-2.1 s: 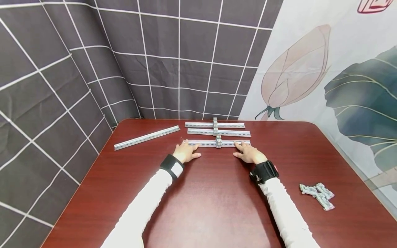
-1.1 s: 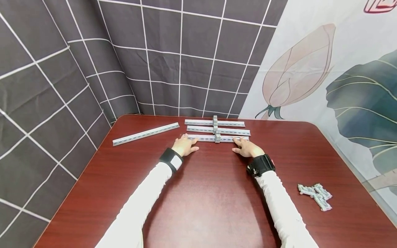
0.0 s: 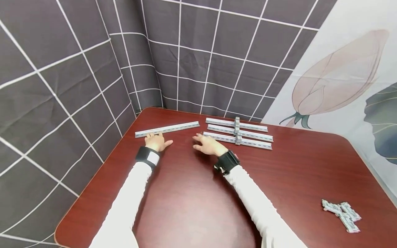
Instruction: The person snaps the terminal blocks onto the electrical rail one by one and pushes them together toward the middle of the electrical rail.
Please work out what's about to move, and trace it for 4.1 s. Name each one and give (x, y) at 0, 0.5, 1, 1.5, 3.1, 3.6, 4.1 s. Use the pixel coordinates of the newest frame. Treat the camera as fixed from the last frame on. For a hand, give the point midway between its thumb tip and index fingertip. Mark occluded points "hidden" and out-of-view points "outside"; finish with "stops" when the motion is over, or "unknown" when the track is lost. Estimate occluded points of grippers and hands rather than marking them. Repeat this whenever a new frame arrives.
slotted metal rail: hidden (162, 145) (170, 158) (198, 158) (242, 168) stops
gray terminal block: (331, 207) (331, 207) (331, 207) (331, 207) (331, 207) (321, 197) (315, 193)

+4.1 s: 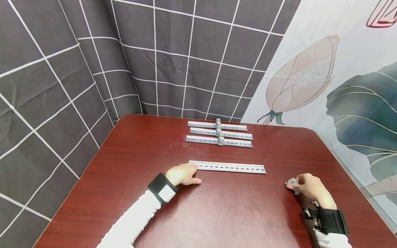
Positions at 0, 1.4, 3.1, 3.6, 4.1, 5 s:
gray terminal block: (293, 184) (200, 164) stops
gray terminal block: (325, 198) (325, 198) (325, 198) (316, 194) (311, 189) (286, 172)
right hand: (296, 188) (205, 168) (278, 175) (315, 203) (307, 193) unknown

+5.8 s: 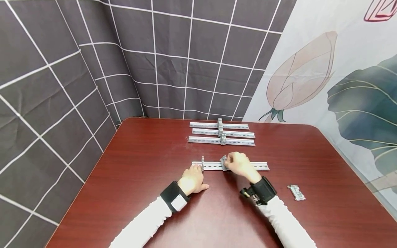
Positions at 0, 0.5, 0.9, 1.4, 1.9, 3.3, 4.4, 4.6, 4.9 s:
gray terminal block: (297, 193) (297, 193) (297, 193) (297, 193) (296, 193) (260, 166) (259, 163) (257, 163) (254, 164)
right hand: (232, 165) (224, 167) (221, 167) (222, 167) (302, 195) (266, 164) (266, 167) (265, 167) (261, 167)

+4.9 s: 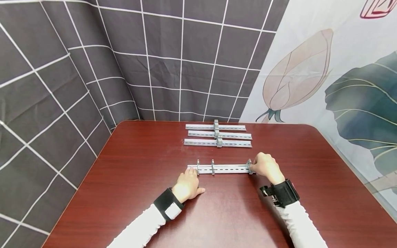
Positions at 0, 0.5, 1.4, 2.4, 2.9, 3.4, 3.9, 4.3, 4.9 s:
gray terminal block: (213, 167) (213, 167) (213, 167) (213, 167) (213, 167) (212, 165) (215, 166) (220, 165) (224, 165)
gray terminal block: (249, 167) (244, 166) (233, 167) (227, 167) (226, 167) hidden hidden hidden hidden
right hand: (258, 170) (252, 169) (239, 170) (231, 170) (230, 167) (216, 171) (220, 171) (226, 170) (229, 170)

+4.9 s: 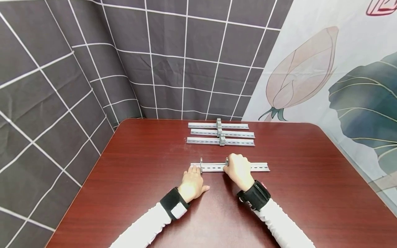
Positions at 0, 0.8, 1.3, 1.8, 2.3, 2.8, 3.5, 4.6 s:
gray terminal block: (201, 165) (201, 165) (201, 164) (202, 165) (207, 165) (214, 164) (224, 164) (227, 163)
right hand: (232, 168) (222, 167) (203, 168) (202, 168) (208, 169) (217, 170) (228, 169) (233, 170)

